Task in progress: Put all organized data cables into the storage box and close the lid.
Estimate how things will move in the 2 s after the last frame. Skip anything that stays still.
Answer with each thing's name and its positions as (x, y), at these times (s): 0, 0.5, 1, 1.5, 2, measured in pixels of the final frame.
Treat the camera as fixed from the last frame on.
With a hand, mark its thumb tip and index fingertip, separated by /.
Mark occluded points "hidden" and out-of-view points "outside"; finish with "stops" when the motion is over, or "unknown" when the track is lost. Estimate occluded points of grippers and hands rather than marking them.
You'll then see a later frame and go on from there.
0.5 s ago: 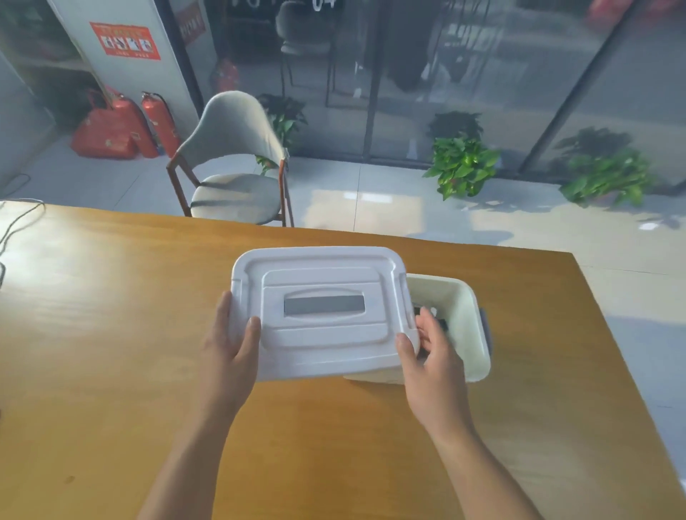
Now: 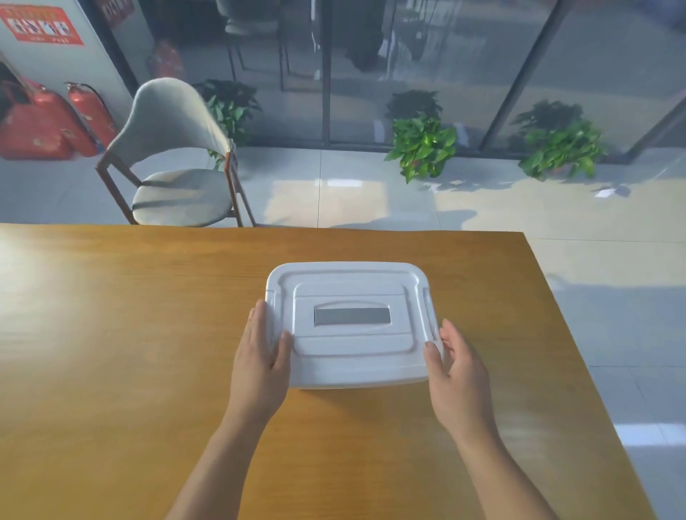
left hand: (283, 331)/(258, 300) (276, 333)/(262, 301) (278, 332)/(262, 301) (276, 337)/(253, 307) (319, 328)/(303, 291)
right hand: (433, 344)/(446, 321) (414, 329)/(421, 303) (413, 334)/(424, 304) (414, 337)/(434, 311) (395, 326)/(401, 298)

